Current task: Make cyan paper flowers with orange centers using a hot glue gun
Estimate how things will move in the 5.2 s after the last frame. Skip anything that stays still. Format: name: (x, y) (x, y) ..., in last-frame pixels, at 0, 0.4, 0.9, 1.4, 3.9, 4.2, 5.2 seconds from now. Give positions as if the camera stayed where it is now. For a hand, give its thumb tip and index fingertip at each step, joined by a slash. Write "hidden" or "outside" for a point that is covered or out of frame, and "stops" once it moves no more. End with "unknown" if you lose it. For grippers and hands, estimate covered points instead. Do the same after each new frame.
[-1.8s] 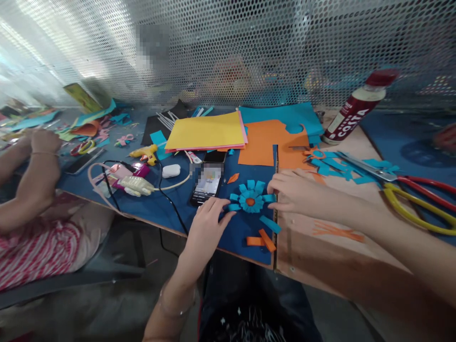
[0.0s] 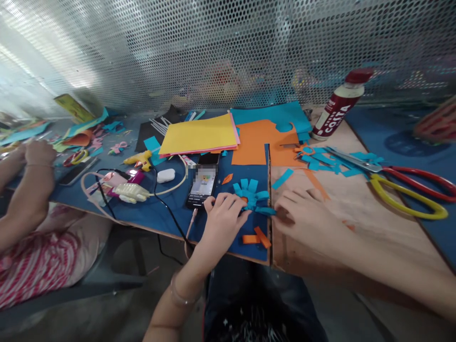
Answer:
orange paper loop petal: (250, 239) (250, 239) (250, 239) (250, 239) (236, 203) (236, 204) (234, 216)
orange paper loop petal: (262, 237) (262, 237) (262, 237) (262, 237) hidden (266, 215) (259, 216)
left hand: (249, 209)/(246, 209) (248, 208)/(247, 209) (249, 209)/(247, 209) (249, 208)/(247, 209) (233, 208)/(227, 206) (235, 210)/(230, 208) (237, 223)/(226, 226)
right hand: (277, 212)/(284, 215) (272, 209)/(280, 211) (269, 208)/(277, 211) (267, 207)/(276, 212) unknown

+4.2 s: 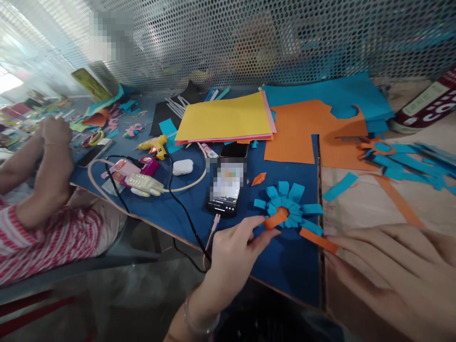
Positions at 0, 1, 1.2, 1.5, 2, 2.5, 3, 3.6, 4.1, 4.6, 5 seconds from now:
orange paper loop petal: (276, 219) (271, 235) (272, 234) (272, 233) (275, 232) (277, 233) hidden hidden hidden hidden (273, 233)
orange paper loop petal: (318, 240) (306, 240) (306, 239) (306, 239) (309, 239) (307, 240) (302, 234) (301, 231) (306, 237) stops
left hand: (275, 230)/(265, 223) (277, 249)/(258, 245) (279, 248)/(258, 244) (278, 245)/(260, 241) (282, 243)/(263, 239) (286, 247)/(275, 229) (288, 242)/(289, 219) (286, 242)/(289, 222) (278, 240)/(284, 228) (274, 236)/(279, 225) (269, 229)/(276, 223)
right hand: (346, 256)/(329, 258) (318, 247)/(325, 258) (318, 243)/(327, 256) (323, 244)/(329, 257) (318, 240)/(334, 257) (314, 244)/(331, 253) (319, 257)/(306, 240) (309, 250)/(304, 234) (266, 178)/(263, 175) (264, 175)/(259, 176) (262, 179)/(256, 178)

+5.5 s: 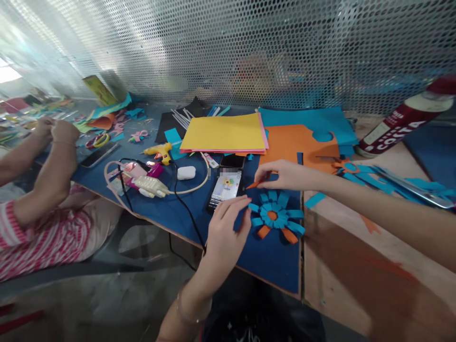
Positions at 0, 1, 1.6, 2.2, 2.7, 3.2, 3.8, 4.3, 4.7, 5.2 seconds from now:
pointed orange paper petal: (252, 186) (286, 225) (290, 202) stops
left hand: (247, 211)/(253, 201) (286, 226)/(282, 228) (274, 230)/(276, 226) (271, 232)/(273, 228) (270, 231)/(274, 227) (269, 232)/(273, 227) (269, 234)/(273, 226) (264, 232)/(270, 227) stops
right hand: (258, 188)/(256, 185) (292, 226)/(284, 213) (288, 196)/(288, 196) (286, 196)/(288, 197) (284, 199)/(289, 200) (292, 188)/(293, 194) (274, 185)/(273, 188) (314, 206)/(301, 202) (317, 217)/(298, 209) (329, 225)/(312, 225)

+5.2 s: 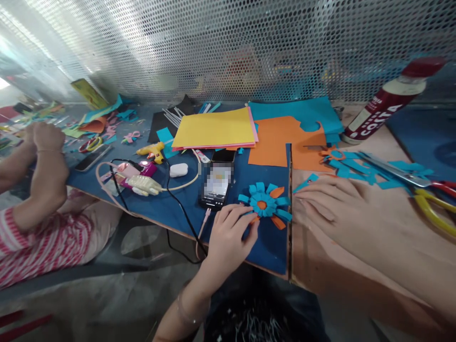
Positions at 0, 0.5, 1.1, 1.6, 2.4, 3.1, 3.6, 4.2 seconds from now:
thin orange paper strip: (362, 242) (362, 242) (362, 242) (362, 242) (362, 242) (343, 233) (341, 238) (320, 219)
left hand: (254, 222)/(260, 217) (254, 222)/(253, 220) (254, 224)/(252, 221) (253, 222)/(251, 220) (256, 225)/(254, 215) (252, 220)/(251, 214) (253, 222)/(255, 216) (277, 235)/(275, 216)
right hand: (311, 208)/(297, 210) (288, 221)/(293, 222) (281, 223)/(290, 224) (281, 223)/(289, 222) (367, 182)/(355, 175) (358, 235)/(360, 238) (360, 235)/(353, 240) (338, 212)/(336, 219)

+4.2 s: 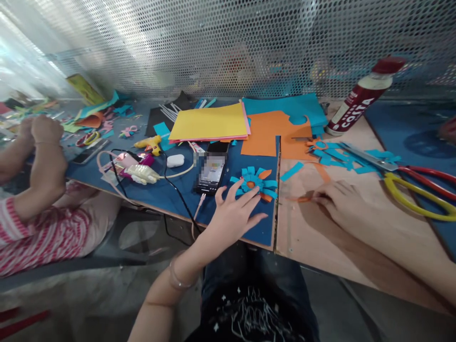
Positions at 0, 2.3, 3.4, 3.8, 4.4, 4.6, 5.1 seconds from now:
thin orange paper strip: (303, 199) (283, 182) (272, 184) (273, 185) (274, 190) (275, 185) (273, 180)
left hand: (264, 213)/(263, 198) (271, 182)/(273, 182) (269, 185)/(269, 184) (269, 188)/(267, 187) (272, 197)/(269, 194) (274, 191)/(270, 190) (271, 186)/(269, 184)

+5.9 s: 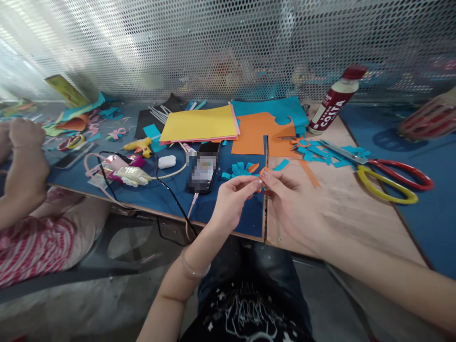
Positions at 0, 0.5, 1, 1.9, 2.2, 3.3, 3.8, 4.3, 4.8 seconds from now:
thin orange paper strip: (262, 175) (261, 175) (263, 178) (264, 177) (265, 176) (266, 181) (266, 187) (257, 195) (255, 187)
left hand: (262, 182)/(260, 180) (262, 182)/(257, 180) (260, 187)/(251, 177) (262, 186)/(261, 188) (264, 185)/(262, 187) (268, 187)/(268, 191) (261, 189)/(260, 193) (265, 199)/(262, 202) (254, 193)/(253, 197)
right hand: (264, 173)/(264, 179) (264, 175)/(262, 177) (262, 184)/(263, 189) (267, 182)/(265, 188) (269, 180)/(268, 188) (271, 182)/(274, 189) (276, 173)/(266, 178) (255, 194)/(256, 195) (261, 186)/(257, 184)

